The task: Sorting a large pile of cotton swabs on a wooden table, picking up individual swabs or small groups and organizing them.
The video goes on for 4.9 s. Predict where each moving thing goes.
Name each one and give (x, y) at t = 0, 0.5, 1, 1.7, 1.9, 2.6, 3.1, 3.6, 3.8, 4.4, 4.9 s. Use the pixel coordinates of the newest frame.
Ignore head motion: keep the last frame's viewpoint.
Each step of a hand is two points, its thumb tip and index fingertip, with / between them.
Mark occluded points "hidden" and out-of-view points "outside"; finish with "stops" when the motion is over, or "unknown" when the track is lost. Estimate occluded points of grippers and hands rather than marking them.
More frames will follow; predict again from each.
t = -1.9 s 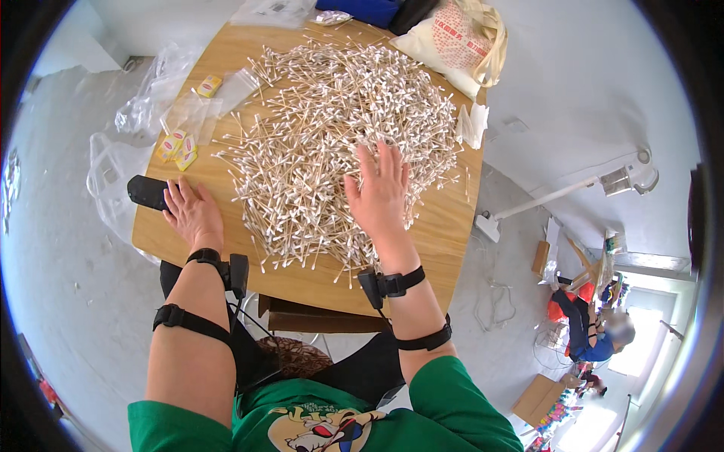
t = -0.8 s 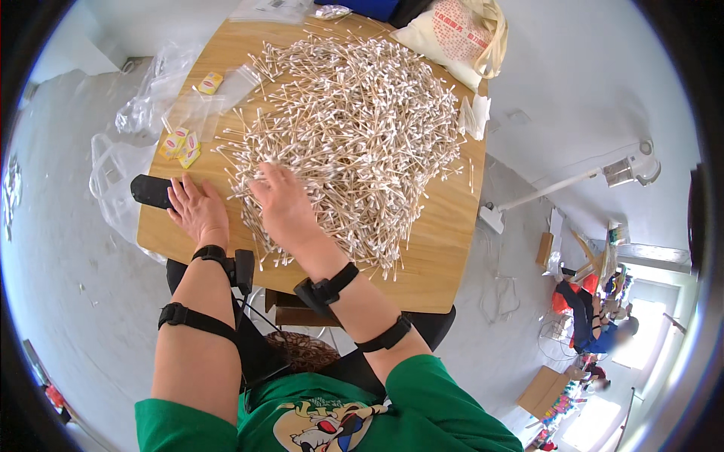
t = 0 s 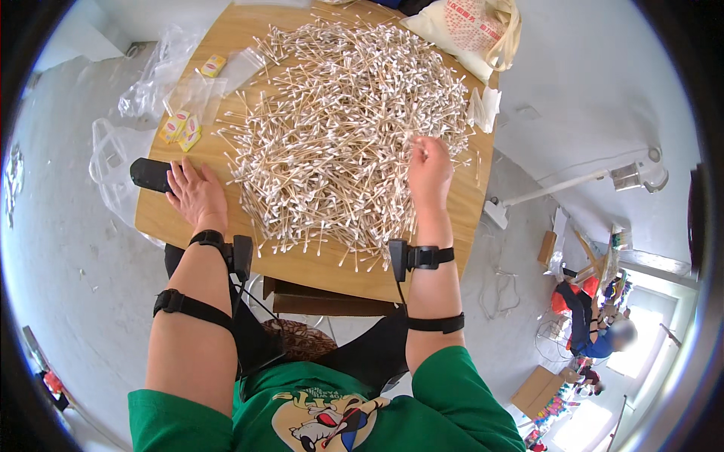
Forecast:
pile of cotton swabs: (348, 133) (339, 134) (349, 135) (338, 137) (335, 137) (328, 136) (324, 139) (322, 146) (325, 142) (323, 141) (325, 147)
right hand: (416, 150)/(416, 140) (402, 136)/(413, 116) (242, 209)/(241, 181) (355, 194)/(351, 183) (296, 208)/(287, 195) (369, 169)/(366, 159) (324, 220)/(317, 214) (308, 218)/(306, 212) (326, 214)/(328, 212) (318, 201)/(321, 198) (313, 197)/(320, 195)

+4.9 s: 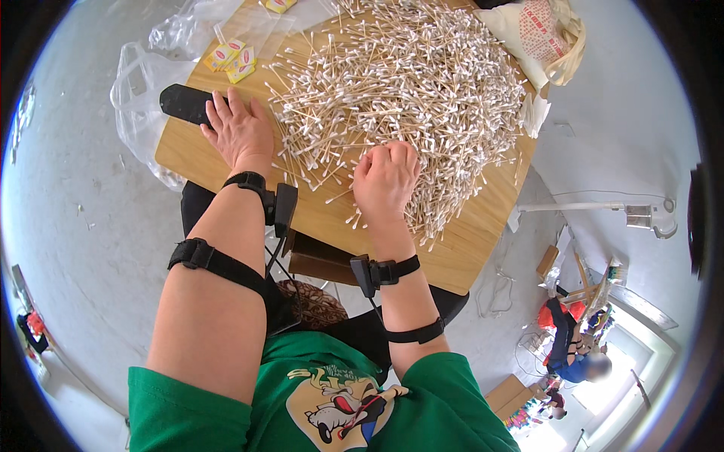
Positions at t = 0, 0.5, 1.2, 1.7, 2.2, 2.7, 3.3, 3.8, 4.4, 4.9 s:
pile of cotton swabs: (402, 102) (402, 102) (402, 102) (402, 102) (402, 102) (402, 102) (405, 113) (406, 107) (413, 93) (412, 90)
wooden cotton swab: hidden hidden hidden hidden (428, 193) (348, 269) hidden hidden hidden hidden
right hand: (365, 158)/(374, 157) (385, 152)/(389, 151) (360, 260)/(365, 261) (381, 216)/(384, 215) (421, 197)/(425, 196) (350, 273)/(354, 268) (347, 159)/(342, 142) (325, 164)/(320, 152) (333, 132)/(336, 107) (318, 141)/(319, 117)

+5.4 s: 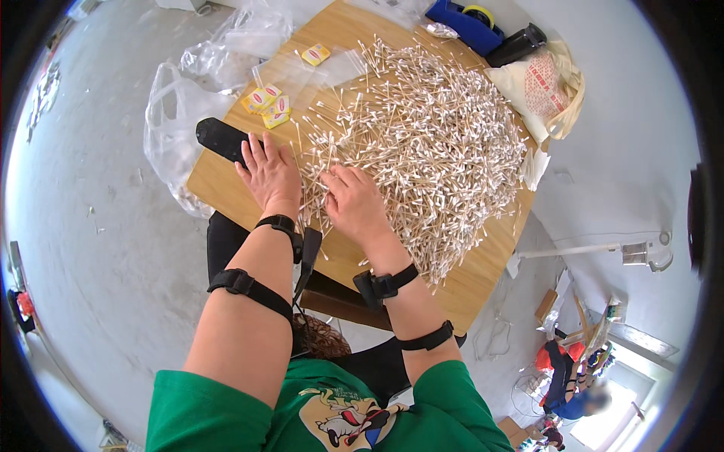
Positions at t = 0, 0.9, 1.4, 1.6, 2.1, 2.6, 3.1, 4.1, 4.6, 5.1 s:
wooden cotton swab: hidden hidden hidden hidden hidden (306, 123) (400, 206) hidden hidden hidden
right hand: (331, 192)/(329, 173) (340, 134)/(345, 134) (354, 162)/(358, 166) (352, 255)/(356, 256) (337, 202)/(343, 204) (306, 141)/(315, 139) (408, 197)/(405, 200) (317, 272)/(312, 258) (347, 220)/(345, 208) (350, 171)/(353, 170)

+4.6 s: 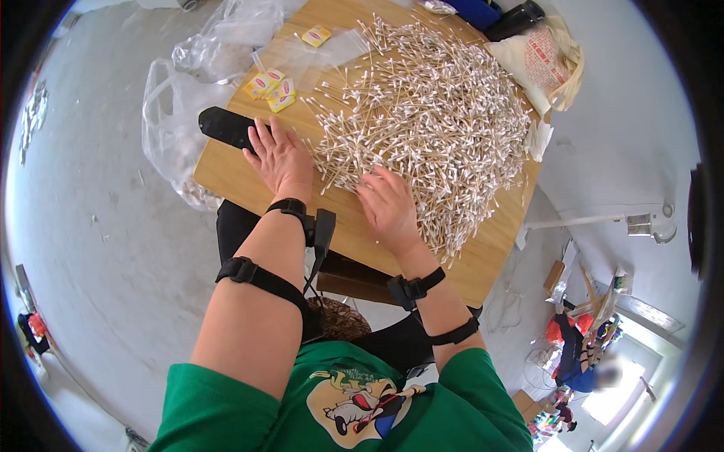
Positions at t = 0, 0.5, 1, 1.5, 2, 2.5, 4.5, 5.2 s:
wooden cotton swab: hidden (372, 150) (352, 268) hidden hidden hidden hidden hidden
wooden cotton swab: hidden hidden hidden hidden (370, 163) (362, 276) hidden hidden
right hand: (363, 199)/(360, 187) (363, 149)/(367, 147) (371, 275)/(374, 274) (329, 158)/(336, 149) (363, 157)/(368, 157) (377, 284)/(379, 282) (420, 203)/(427, 186) (352, 206)/(351, 192)

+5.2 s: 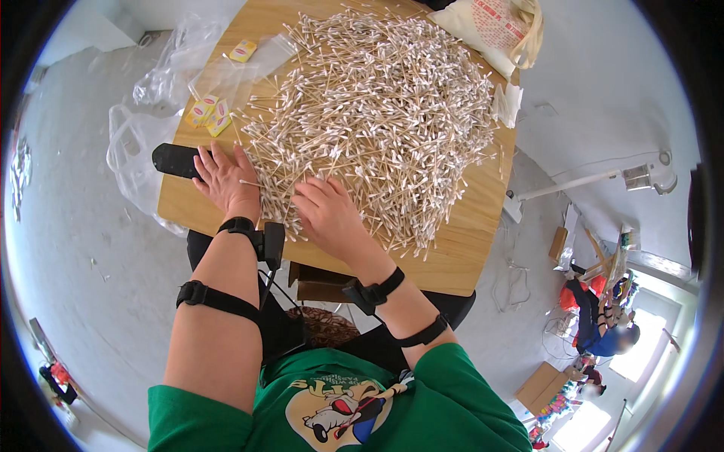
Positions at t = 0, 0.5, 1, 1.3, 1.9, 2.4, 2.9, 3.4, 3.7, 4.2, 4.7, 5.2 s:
wooden cotton swab: hidden hidden hidden hidden hidden hidden (461, 175) (360, 281) hidden hidden hidden hidden
right hand: (304, 214)/(299, 200) (407, 187)/(406, 169) (343, 188)/(339, 169) (407, 211)/(406, 201) (416, 229)/(415, 220) (427, 199)/(431, 194) (457, 176)/(455, 173) (367, 284)/(371, 276) (409, 250)/(412, 246) (387, 232)/(390, 233) (429, 228)/(431, 226) (388, 258)/(391, 254)

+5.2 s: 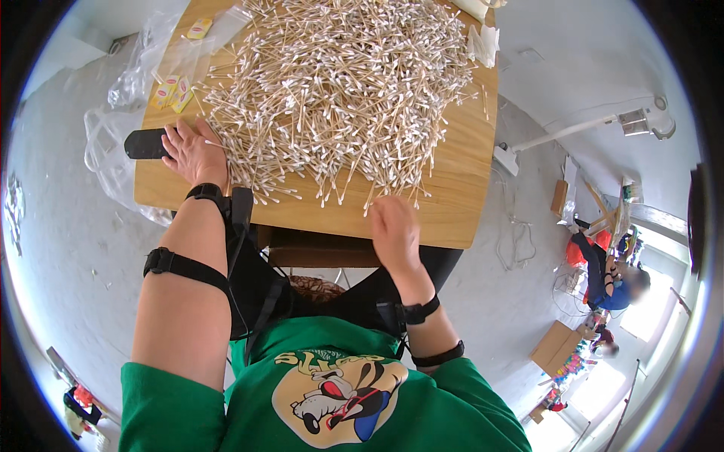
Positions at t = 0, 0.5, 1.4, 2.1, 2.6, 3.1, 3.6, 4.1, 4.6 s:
wooden cotton swab: hidden hidden hidden hidden hidden hidden (414, 82) (323, 237) hidden
right hand: (372, 212)/(375, 207) (383, 157)/(396, 122) (396, 94)/(406, 81) (383, 133)/(387, 118) (345, 136)/(344, 129) (385, 88)/(391, 79) (407, 88)/(409, 88) (345, 226)/(348, 226) (346, 54)/(350, 53)

